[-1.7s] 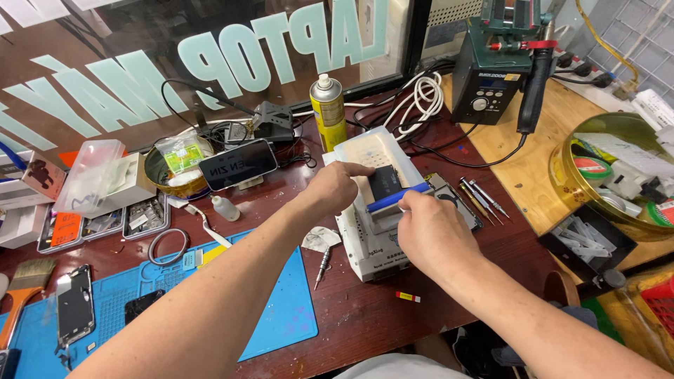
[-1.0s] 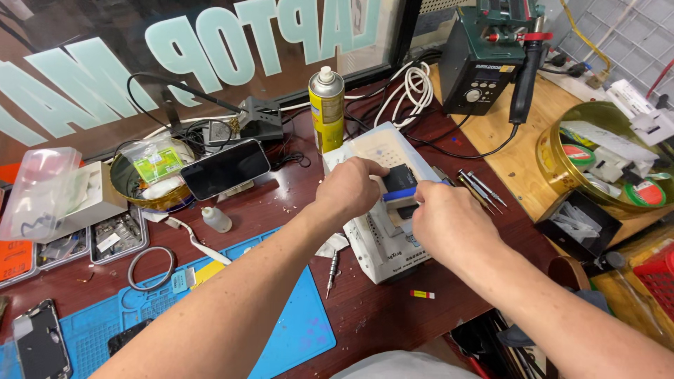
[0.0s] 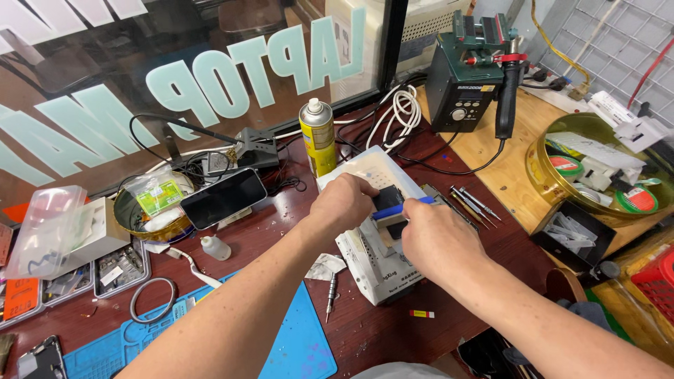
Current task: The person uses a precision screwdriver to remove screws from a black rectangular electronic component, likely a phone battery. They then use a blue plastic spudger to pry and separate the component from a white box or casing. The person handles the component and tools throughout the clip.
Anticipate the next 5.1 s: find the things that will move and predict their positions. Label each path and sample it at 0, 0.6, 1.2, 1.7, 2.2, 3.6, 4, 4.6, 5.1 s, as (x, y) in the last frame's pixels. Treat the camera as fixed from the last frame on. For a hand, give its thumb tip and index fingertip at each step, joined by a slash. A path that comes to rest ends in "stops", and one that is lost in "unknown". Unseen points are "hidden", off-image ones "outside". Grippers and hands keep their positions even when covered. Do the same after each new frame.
blue roller with white handle: (401, 212) (415, 225) (415, 226) (398, 196) (398, 217) (512, 135) (467, 137) (437, 188) (417, 178)
black phone battery: (390, 200) (390, 200) (390, 200) (390, 200) (390, 200) (418, 173) (419, 185) (398, 198) (384, 197)
left hand: (366, 201)/(377, 193) (360, 197)/(377, 193) (361, 198)/(376, 194) (356, 193)/(366, 184) (350, 202)/(348, 187) (414, 182)/(402, 184) (423, 194)/(411, 189) (406, 190)/(413, 186) (398, 179)/(404, 177)
right hand: (418, 230)/(412, 217) (419, 240)/(415, 229) (418, 245)/(415, 228) (408, 214)/(404, 202) (421, 223)/(415, 213) (469, 179)/(467, 174) (441, 188)/(436, 174) (460, 200)/(460, 183) (451, 194)/(439, 175)

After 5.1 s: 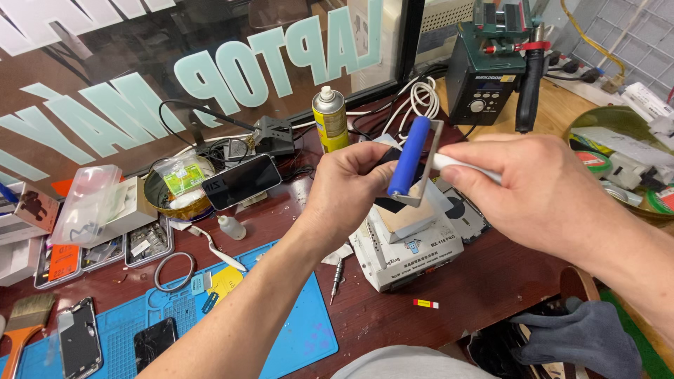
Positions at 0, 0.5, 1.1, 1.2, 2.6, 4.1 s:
blue roller with white handle: (420, 160) (421, 155) (543, 109) (534, 111) (458, 104) (482, 87)
black phone battery: (390, 179) (400, 196) (389, 158) (390, 157) (410, 165) (406, 173)
left hand: (404, 161)/(411, 161) (408, 167)/(418, 163) (358, 151)/(366, 151) (364, 157)/(374, 157) (398, 161)/(404, 147) (406, 169)/(401, 161)
right hand: (453, 176)/(443, 159) (447, 166)/(447, 155) (518, 136)/(514, 142) (496, 149)/(500, 154) (431, 156)/(428, 138) (454, 149)/(459, 151)

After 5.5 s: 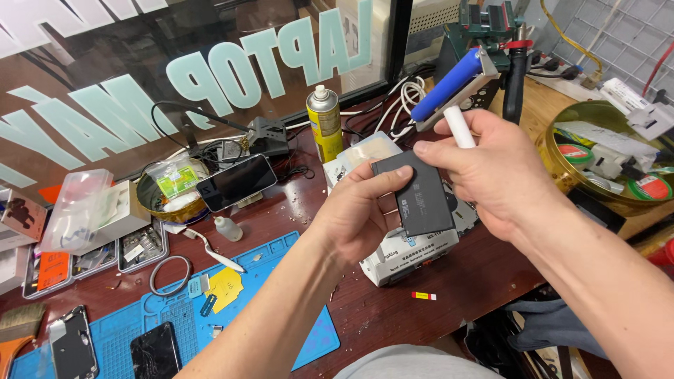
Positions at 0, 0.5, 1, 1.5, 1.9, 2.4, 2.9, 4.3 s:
blue roller with white handle: (452, 96) (458, 108) (450, 126) (455, 142) (414, 186) (384, 189) (375, 181) (383, 195)
black phone battery: (418, 193) (420, 186) (415, 185) (396, 194) (391, 197) (384, 194) stops
left hand: (404, 167)/(405, 161) (411, 177)/(405, 163) (400, 169)/(397, 162) (369, 183)/(369, 183) (363, 186)/(350, 175) (359, 181)/(356, 184) (362, 169)/(369, 185) (374, 168)/(364, 189)
right hand: (432, 150)/(441, 138) (435, 148)/(439, 143) (434, 170)/(436, 160) (460, 155)/(453, 172) (431, 198)/(424, 183) (399, 193)/(402, 192) (391, 186)/(391, 184) (402, 196)/(402, 196)

